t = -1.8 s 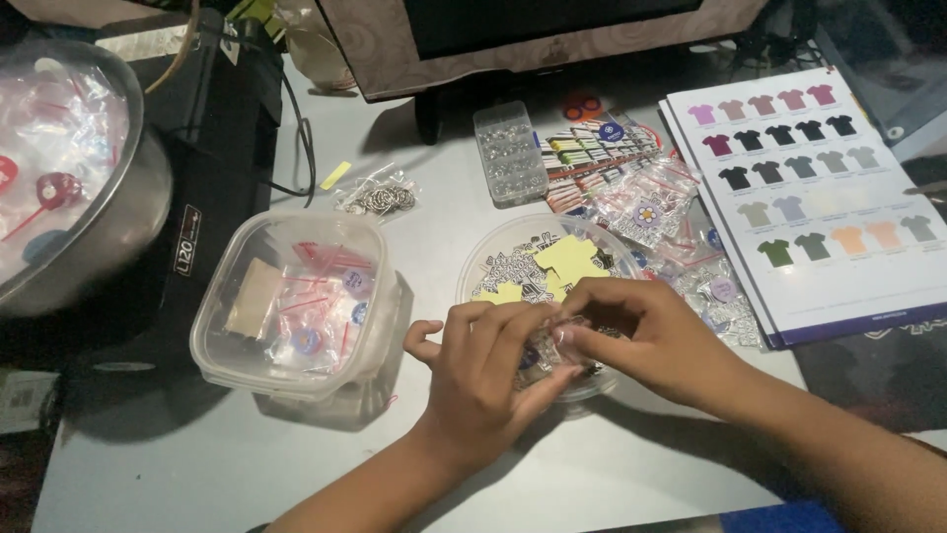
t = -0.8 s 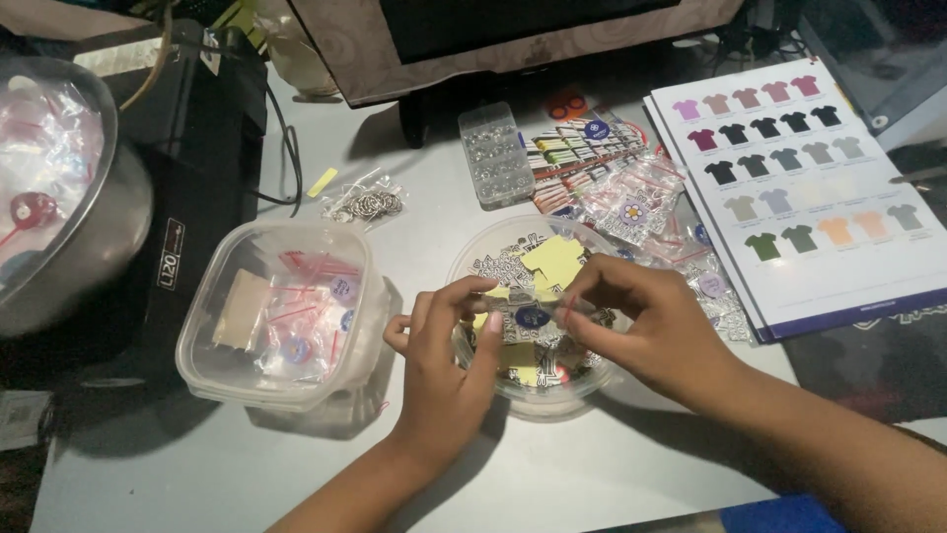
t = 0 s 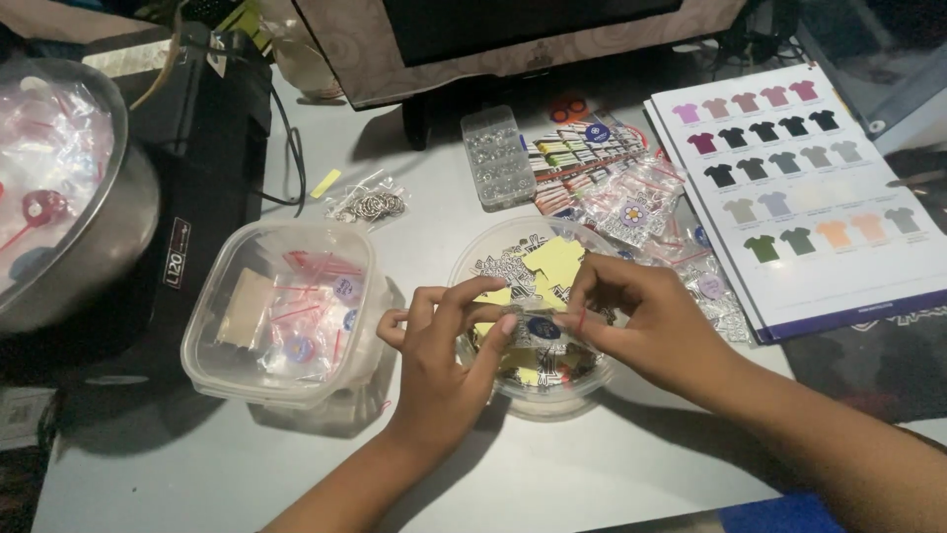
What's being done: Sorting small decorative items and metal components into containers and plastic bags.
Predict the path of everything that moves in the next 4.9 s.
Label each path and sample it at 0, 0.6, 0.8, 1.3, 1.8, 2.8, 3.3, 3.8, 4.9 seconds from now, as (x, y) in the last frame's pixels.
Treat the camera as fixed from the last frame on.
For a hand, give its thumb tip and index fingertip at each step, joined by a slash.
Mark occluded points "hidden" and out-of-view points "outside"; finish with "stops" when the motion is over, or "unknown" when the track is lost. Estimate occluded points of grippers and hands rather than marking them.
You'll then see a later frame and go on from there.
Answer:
small zip bag with dark blue round label: (539, 326) (529, 316) (539, 323) (495, 305) (493, 304) (505, 310) (506, 311) (506, 315) (515, 332)
black-and-white logo sticker: hidden hidden hidden hidden (544, 296) (565, 299) (565, 314) (555, 326) (556, 322)
left hand: (509, 322)/(502, 286) (513, 322)/(492, 270) (563, 356)/(545, 299) (523, 329)/(492, 274) (522, 332)/(491, 277) (529, 336)/(504, 283) (527, 335)/(503, 284) (524, 333)/(503, 285) (532, 343)/(520, 291)
right hand: (556, 322)/(576, 321) (553, 311)/(547, 308) (547, 329)/(533, 301) (534, 337)/(531, 313) (561, 291)/(563, 291) (566, 285)/(560, 281) (556, 304)/(561, 310) (553, 309)/(553, 318) (555, 321)/(544, 291)

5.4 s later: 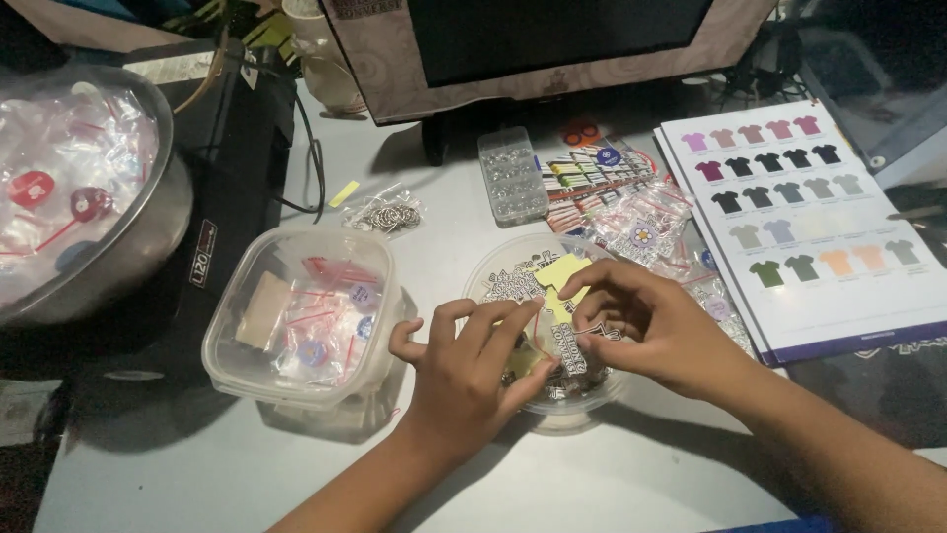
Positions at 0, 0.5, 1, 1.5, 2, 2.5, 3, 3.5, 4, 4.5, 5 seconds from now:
small zip bag with dark blue round label: (527, 348) (550, 369) (558, 364) (552, 358) (566, 368) (548, 363) (545, 313) (559, 332) (570, 347) (556, 333) (547, 319)
left hand: (550, 354)/(534, 305) (565, 369)/(546, 331) (574, 376)/(559, 328) (574, 369)/(556, 316) (580, 372)/(571, 330) (577, 369)/(548, 326) (509, 321)/(511, 281) (523, 334)/(527, 325) (536, 346)/(537, 335) (526, 336)/(527, 328) (512, 324)/(510, 321)
right hand: (579, 344)/(564, 299) (578, 350)/(558, 316) (570, 356)/(564, 353) (555, 348)/(546, 335) (569, 361)/(579, 353) (554, 355)/(564, 358) (569, 318)/(562, 300) (572, 332)/(571, 318) (569, 343)/(586, 341) (572, 332)/(567, 328) (581, 350)/(574, 302)

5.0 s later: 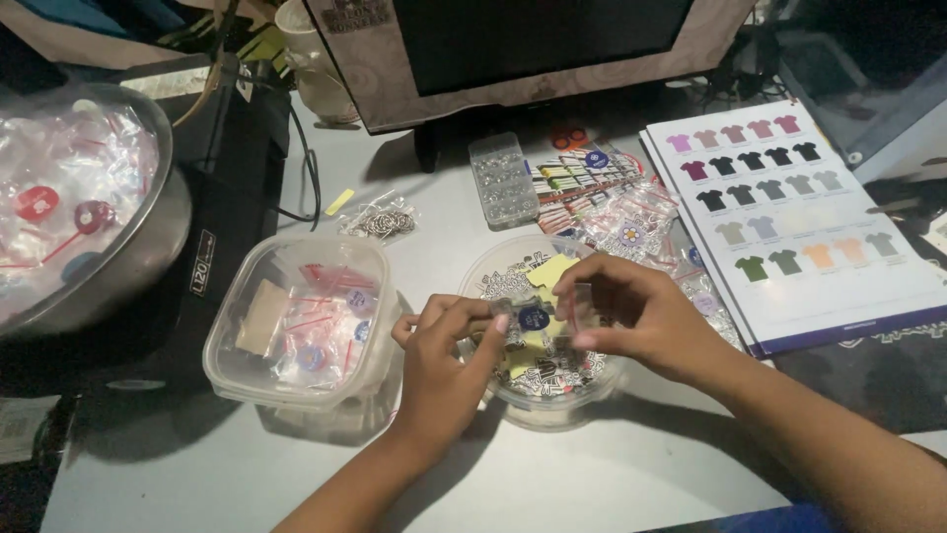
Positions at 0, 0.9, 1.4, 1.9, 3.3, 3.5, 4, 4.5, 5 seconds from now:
small zip bag with dark blue round label: (536, 317) (634, 230) (622, 226) stops
small zip bag with purple round label: (354, 301) (354, 301) (354, 301) (347, 304) (522, 283) (530, 266) (528, 308) (521, 302) (521, 299)
left hand: (504, 324)/(503, 321) (507, 348)/(510, 319) (447, 359)/(447, 353) (327, 321)/(302, 276) (541, 316)/(496, 257) (545, 294)/(508, 221) (561, 327)/(519, 254) (546, 319)/(524, 277) (536, 319)/(521, 278)
right hand: (570, 346)/(563, 300) (654, 207)/(649, 173) (598, 343)/(613, 337) (536, 486)/(541, 495) (544, 276)/(545, 265) (550, 260)/(558, 258) (541, 310)/(545, 308) (546, 301)/(552, 287) (542, 310)/(545, 292)

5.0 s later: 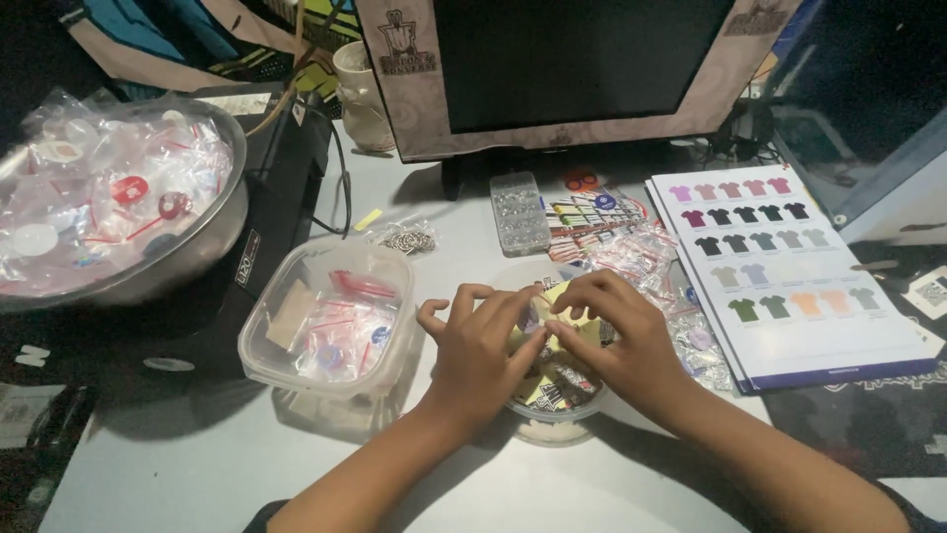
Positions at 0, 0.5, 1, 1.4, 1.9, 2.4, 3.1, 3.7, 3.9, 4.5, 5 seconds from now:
small zip bag with purple round label: (533, 314) (535, 317) (536, 314) (529, 321) (535, 321) (529, 316) (527, 310) (528, 310) (528, 308) (536, 324) (547, 333)
black-and-white logo sticker: hidden hidden hidden hidden hidden hidden (576, 321) (570, 295) (567, 288) (563, 304) (567, 310)
left hand: (545, 331)/(535, 293) (545, 331)/(535, 296) (540, 331)/(533, 293) (554, 336)/(531, 285) (555, 336)/(538, 293) (548, 328)/(534, 288) (544, 324)/(529, 283) (543, 327)/(529, 286) (542, 327)/(527, 286) (552, 334)/(542, 288) (564, 342)/(553, 297)
right hand: (552, 323)/(556, 307) (555, 327)/(549, 311) (557, 313)/(553, 315) (552, 323)/(551, 321) (564, 309)/(547, 314) (593, 292)/(572, 287) (562, 333)/(563, 322) (593, 278)/(581, 281) (579, 291)/(581, 266) (568, 296)/(563, 282) (558, 333)/(551, 309)

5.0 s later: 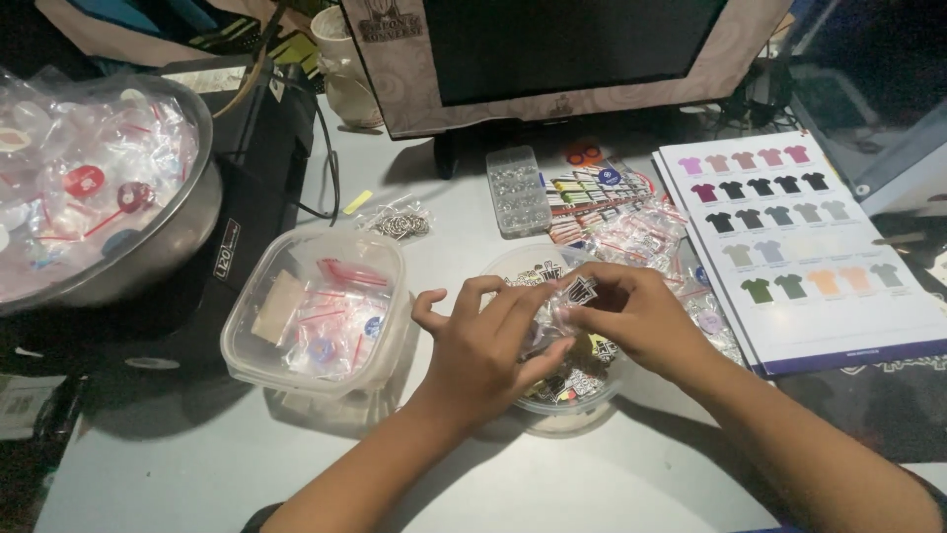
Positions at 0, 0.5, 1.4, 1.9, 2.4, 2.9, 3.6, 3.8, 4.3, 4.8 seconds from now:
small zip bag with purple round label: (547, 324) (555, 326) (568, 331) (533, 305) stops
black-and-white logo sticker: hidden hidden hidden hidden hidden (580, 307) (585, 296) (586, 306) (586, 274) (582, 287)
left hand: (566, 334)/(554, 286) (567, 337)/(557, 290) (577, 346)/(568, 300) (551, 320)/(537, 270) (548, 319)/(532, 267) (546, 320)/(532, 269) (547, 323)/(533, 272) (551, 324)/(538, 273) (555, 325)/(537, 268) (553, 321)/(535, 263)
right hand: (560, 323)/(553, 297) (562, 322)/(548, 317) (570, 332)/(568, 321) (565, 298)/(555, 285) (566, 340)/(576, 306) (567, 321)/(578, 294) (568, 298)/(566, 286) (562, 306)/(561, 298) (567, 295)/(575, 252) (573, 326)/(580, 230)

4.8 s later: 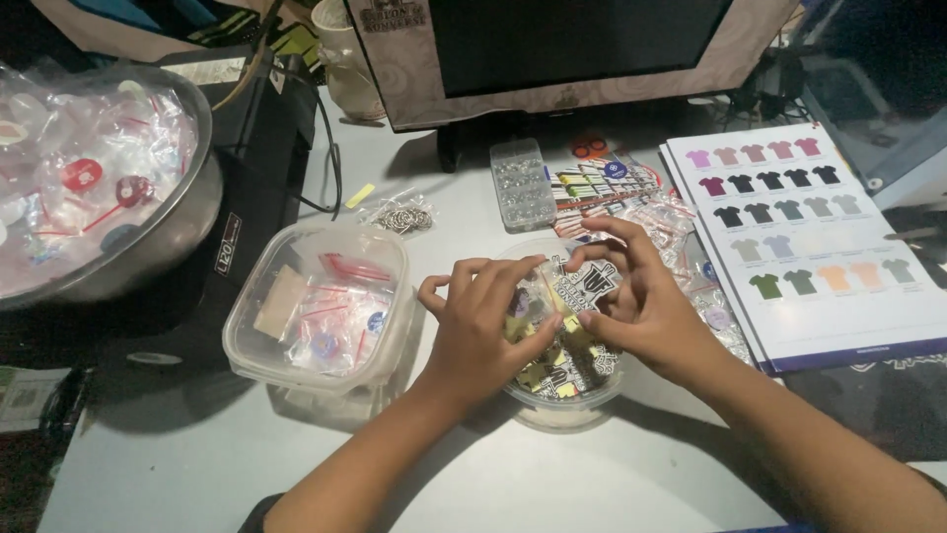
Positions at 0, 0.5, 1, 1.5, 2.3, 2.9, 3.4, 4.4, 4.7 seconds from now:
small zip bag with purple round label: (533, 299) (553, 325) (568, 333) (566, 330) (551, 315) (570, 321) (570, 323) (570, 299) (574, 300)
black-and-white logo sticker: (589, 284) (592, 294) (596, 304) (595, 303) (572, 296) (581, 305) hidden hidden hidden
left hand: (559, 319)/(541, 260) (576, 342)/(566, 287) (578, 346)/(573, 298) (585, 343)/(571, 291) (574, 333)/(560, 280) (584, 342)/(568, 294) (581, 339)/(569, 292) (538, 300)/(532, 264) (549, 305)/(540, 271)
right hand: (580, 323)/(587, 226) (579, 320)/(565, 281) (572, 328)/(564, 307) (576, 333)/(568, 311) (572, 313)/(556, 292) (577, 327)/(568, 297) (573, 327)/(560, 305) (583, 313)/(572, 278) (581, 314)/(582, 302)

